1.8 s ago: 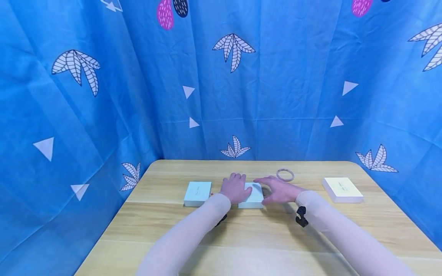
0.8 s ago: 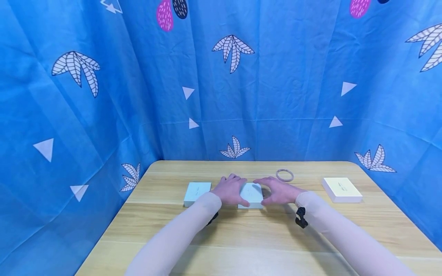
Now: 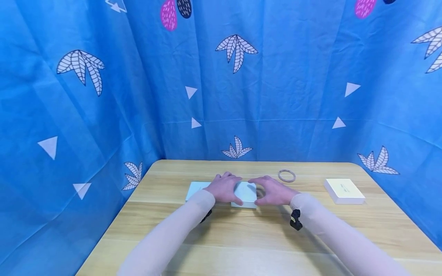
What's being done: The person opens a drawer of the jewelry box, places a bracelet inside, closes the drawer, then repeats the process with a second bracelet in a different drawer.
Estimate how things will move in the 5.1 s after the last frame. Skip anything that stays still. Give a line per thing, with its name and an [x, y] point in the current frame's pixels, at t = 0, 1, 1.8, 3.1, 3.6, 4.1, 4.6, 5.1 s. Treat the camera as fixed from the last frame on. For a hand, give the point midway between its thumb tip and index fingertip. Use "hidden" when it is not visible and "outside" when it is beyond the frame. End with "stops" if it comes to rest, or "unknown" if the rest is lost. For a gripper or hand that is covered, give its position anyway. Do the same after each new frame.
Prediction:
light blue jewelry box: [244, 194] [229, 195] [224, 195] stops
left hand: [241, 191] [226, 192] [221, 193] [221, 192] [221, 192] [222, 192] [223, 190] [227, 182]
right hand: [249, 193] [233, 195] [228, 195] [228, 194] [228, 194] [228, 194] [229, 194] [232, 193]

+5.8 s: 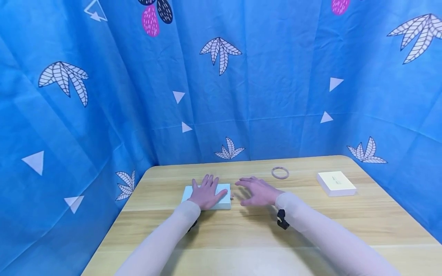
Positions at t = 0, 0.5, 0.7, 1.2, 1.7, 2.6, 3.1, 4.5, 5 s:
right hand: [235, 194] [242, 195] [247, 193] [262, 187] [277, 184] [300, 184] [311, 183] [326, 184] [326, 183]

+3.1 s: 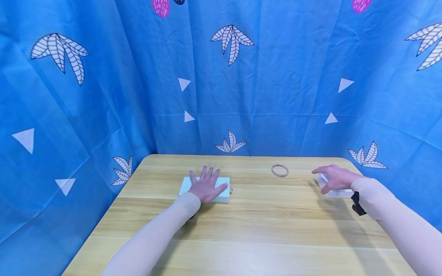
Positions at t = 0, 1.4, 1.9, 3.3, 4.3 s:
cream jewelry box with drawer: [337, 186] [337, 186] [337, 186] [333, 185] [316, 186]
right hand: [314, 184] [328, 185] [328, 185] [323, 184] [307, 185]

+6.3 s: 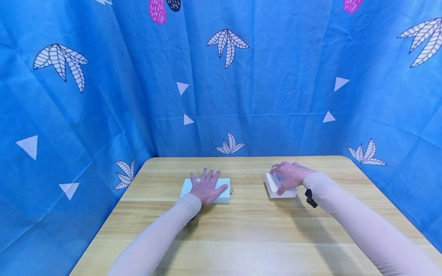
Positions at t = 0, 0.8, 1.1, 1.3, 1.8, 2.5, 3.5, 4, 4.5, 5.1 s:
cream jewelry box with drawer: [280, 186] [271, 187] stops
right hand: [271, 184] [262, 187] [260, 187] [259, 187] [256, 188] [258, 186] [272, 183] [278, 185] stops

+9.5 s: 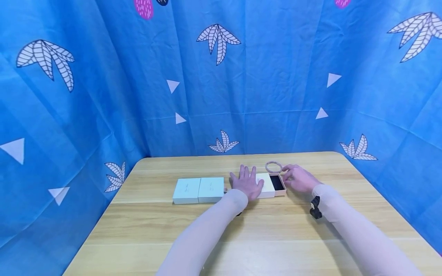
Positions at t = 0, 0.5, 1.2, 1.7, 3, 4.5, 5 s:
right hand: [281, 184] [287, 183] [290, 183] [290, 180] [269, 166] stops

